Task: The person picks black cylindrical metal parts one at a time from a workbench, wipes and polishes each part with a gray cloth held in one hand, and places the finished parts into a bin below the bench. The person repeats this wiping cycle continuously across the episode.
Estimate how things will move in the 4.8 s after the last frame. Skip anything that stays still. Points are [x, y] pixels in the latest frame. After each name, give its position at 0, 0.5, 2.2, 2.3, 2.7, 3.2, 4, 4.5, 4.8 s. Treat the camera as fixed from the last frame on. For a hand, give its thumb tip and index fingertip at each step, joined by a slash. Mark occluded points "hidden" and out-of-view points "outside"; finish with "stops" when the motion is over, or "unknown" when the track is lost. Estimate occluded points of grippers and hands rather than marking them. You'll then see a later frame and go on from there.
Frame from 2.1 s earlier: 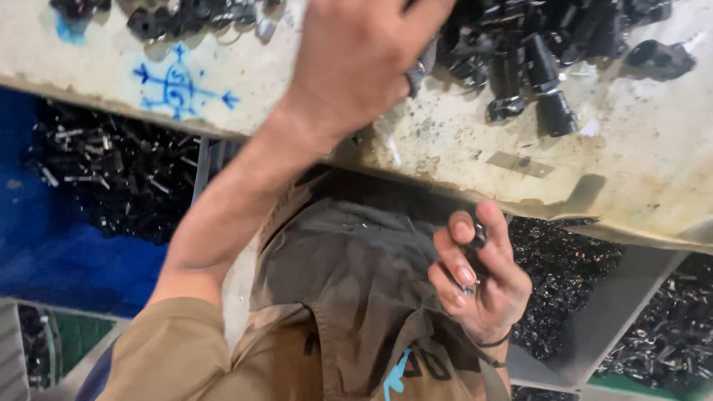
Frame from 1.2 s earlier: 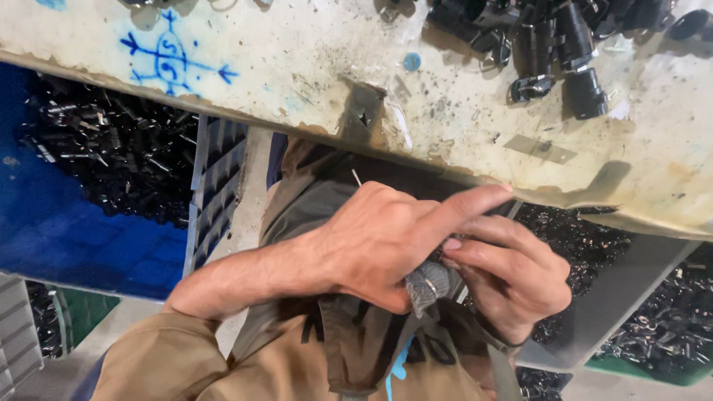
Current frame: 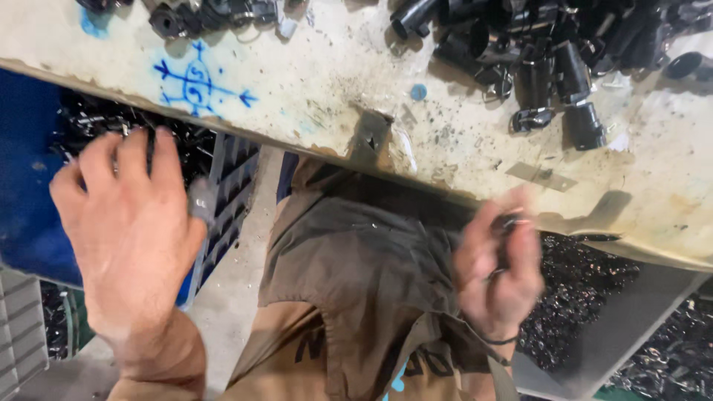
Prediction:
black cylindrical lock housing: hidden hidden hidden hidden [428, 258] [452, 288] hidden hidden hidden
black cylindrical lock housing: hidden hidden hidden hidden hidden hidden [458, 60] [328, 130] [404, 234]
small round black insert: [507, 224] [512, 256] hidden hidden hidden hidden hidden hidden hidden
small round black insert: hidden hidden [513, 259] [516, 254] [493, 283] [467, 285] hidden hidden hidden
small round black insert: hidden hidden hidden hidden hidden hidden [497, 244] [524, 236] [519, 258]
left hand: [205, 211]/[184, 132] [334, 23]/outside [400, 37]/outside [407, 49]/[387, 3] [448, 295]/[461, 228] [430, 320]/[509, 219] [337, 161]/[334, 86] [398, 147]/[381, 118] [425, 264]/[423, 240]
right hand: [535, 219]/[518, 185] [546, 254]/[507, 253] [527, 267]/[517, 234] [533, 263]/[518, 241] [499, 286]/[530, 257] [472, 290]/[486, 290] [531, 245]/[502, 223] [549, 252]/[540, 219] [548, 270]/[544, 249]

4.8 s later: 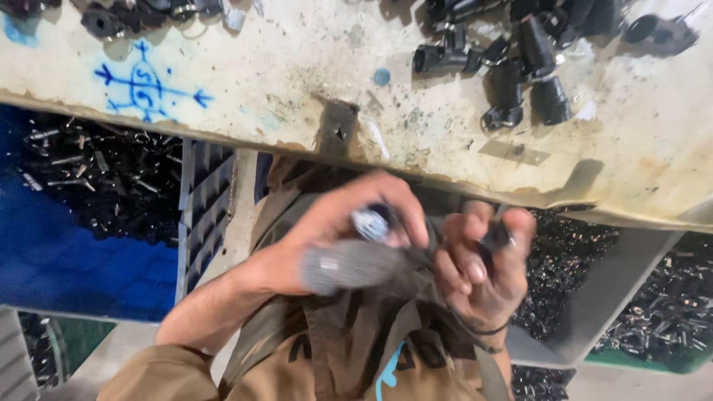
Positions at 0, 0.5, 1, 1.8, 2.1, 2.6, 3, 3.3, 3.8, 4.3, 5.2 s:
black cylindrical lock housing: [549, 99] [549, 99] [549, 99] [549, 99] [549, 99] [549, 99] [549, 99] [549, 99] [536, 102] [441, 27] [448, 263]
black cylindrical lock housing: [377, 223] [423, 290] hidden hidden hidden hidden hidden hidden hidden hidden hidden
black cylindrical lock housing: [443, 59] [443, 59] [443, 59] [377, 202] [438, 269] hidden hidden hidden hidden hidden hidden
small round black insert: hidden hidden [528, 197] [515, 238] [452, 265] hidden hidden hidden hidden hidden hidden
left hand: [401, 251]/[398, 227] [403, 324]/[483, 215] [201, 216]/[178, 147] [417, 235]/[420, 177] [432, 306]/[473, 202] [398, 329]/[494, 214] [310, 268]/[358, 171] [287, 212]/[291, 117] [528, 92]/[558, 90] [493, 29]/outside [453, 285]/[465, 249]
right hand: [526, 244]/[521, 223] [440, 290]/[445, 272] [531, 218]/[535, 174] [536, 250]/[529, 218] [469, 270]/[485, 259] [430, 279]/[448, 266] [455, 271]/[473, 255] [599, 187]/[623, 186] [524, 168]/[560, 153] [641, 247]/[634, 229] [495, 249]/[478, 241]

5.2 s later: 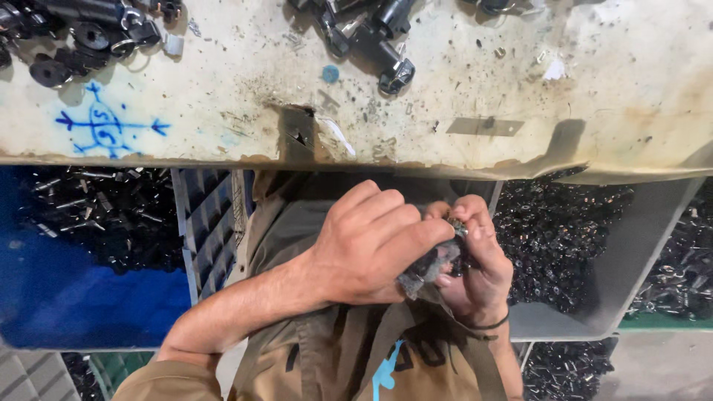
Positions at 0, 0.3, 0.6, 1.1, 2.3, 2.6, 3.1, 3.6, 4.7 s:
black cylindrical lock housing: [429, 247] [407, 244] [414, 255] [417, 254] [421, 262] [425, 264] hidden hidden hidden
black cylindrical lock housing: [381, 58] [381, 58] [381, 58] [381, 58] [381, 58] [381, 58] [381, 58] [381, 58] [361, 236]
small round black insert: [457, 227] [473, 247] [421, 253] [423, 252] [432, 261] [438, 257] hidden hidden hidden
small round black insert: hidden hidden hidden hidden hidden hidden hidden [472, 181] [469, 198]
left hand: [436, 269]/[439, 231] [429, 271]/[435, 197] [421, 284]/[444, 189] [418, 284]/[444, 196] [432, 282]/[462, 205] [435, 289]/[460, 202] [388, 285]/[449, 188] [171, 249]/[112, 166] [394, 273]/[386, 201]
right hand: [480, 226]/[464, 220] [488, 255]/[492, 241] [424, 250]/[441, 242] [433, 250]/[446, 244] [433, 260]/[446, 256] [443, 261]/[455, 256] [431, 260]/[425, 245] [500, 190]/[477, 157] [502, 202]/[486, 179]

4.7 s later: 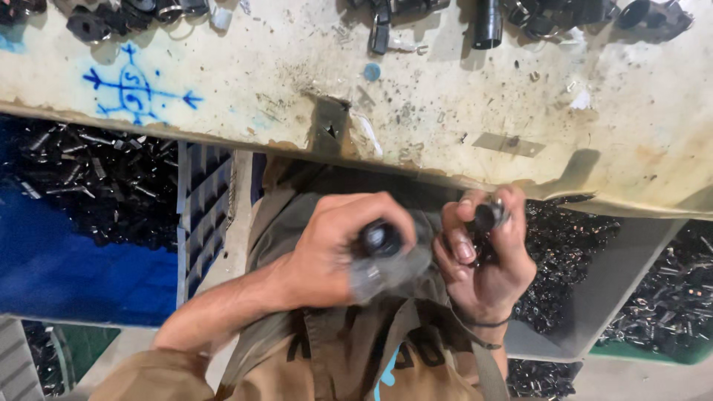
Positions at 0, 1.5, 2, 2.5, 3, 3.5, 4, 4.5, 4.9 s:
black cylindrical lock housing: hidden outside [382, 220] [424, 242] hidden hidden hidden hidden hidden
black cylindrical lock housing: hidden hidden [428, 16] [428, 16] [428, 16] [428, 16] [428, 16] [428, 16] [438, 5]
small round black insert: hidden [468, 202] [477, 241] [471, 270] hidden hidden hidden hidden hidden
small round black insert: hidden hidden hidden hidden hidden hidden hidden [505, 202] [503, 233]
left hand: [409, 278]/[411, 207] outside [412, 248]/[411, 213] [439, 282]/[469, 178] [399, 290]/[480, 185] [381, 278]/[464, 180] [375, 279]/[447, 174] [184, 192]/[130, 138] [419, 41]/[443, 8]
right hand: [522, 222]/[508, 198] [494, 217]/[454, 182] [505, 244]/[485, 218] [469, 282]/[490, 262] [421, 253]/[437, 249] [419, 254]/[427, 240] [417, 250]/[421, 239] [518, 215]/[504, 172] [521, 236]/[508, 210]

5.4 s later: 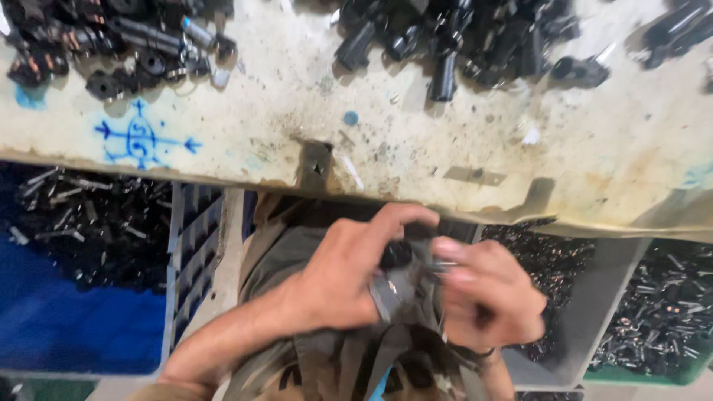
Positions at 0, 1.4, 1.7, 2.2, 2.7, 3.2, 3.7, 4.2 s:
black cylindrical lock housing: [355, 47] [348, 42] [319, 232] [388, 254] hidden hidden hidden hidden
black cylindrical lock housing: hidden hidden hidden hidden hidden outside [351, 64] [413, 283]
small round black insert: hidden [456, 254] [446, 246] [435, 258] hidden hidden hidden hidden
small round black insert: hidden hidden hidden hidden hidden [408, 251] [439, 246] [422, 278]
left hand: [418, 286]/[425, 215] [350, 81]/[345, 24] [375, 245]/[354, 206] [390, 271]/[417, 227] [358, 244]/[396, 199] [235, 198]/[229, 114] [375, 112]/[366, 66] [406, 316]/[446, 227]
right hand: [444, 274]/[458, 262] [477, 237]/[451, 231] [476, 239]/[453, 227] [432, 263]/[437, 256] [389, 282]/[383, 272] [429, 232]/[402, 242] [465, 251]/[448, 239] [424, 273]/[435, 270]

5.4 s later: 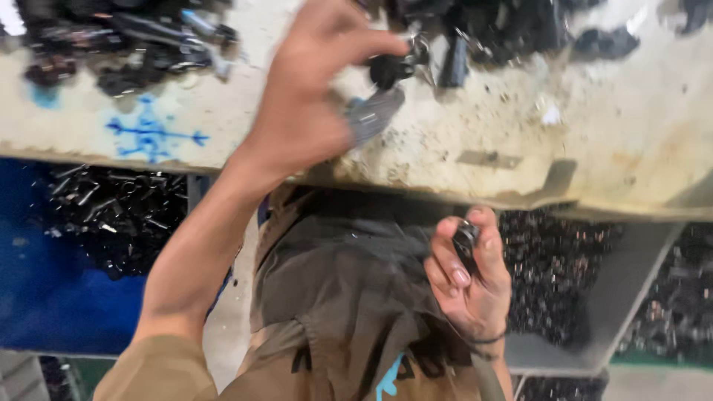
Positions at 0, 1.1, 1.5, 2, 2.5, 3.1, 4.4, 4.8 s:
black cylindrical lock housing: [453, 61] [453, 61] [455, 50] [395, 243] [177, 34] [418, 257] hidden hidden
small round black insert: hidden [505, 201] [493, 240] [475, 256] [430, 207] [438, 250] hidden hidden
left hand: [379, 108]/[387, 64] [215, 250]/[187, 177] [453, 88]/[463, 34] [425, 255]/[419, 212] [254, 51]/[202, 11] [414, 274]/[412, 250] outside [388, 217]/[365, 173]
right hand: [496, 235]/[479, 220] [514, 217]/[511, 181] [522, 244]/[478, 224] [481, 259]/[485, 244] [457, 210]/[432, 192] [455, 256]/[456, 240] [487, 242]/[477, 212] [495, 241]/[485, 236]

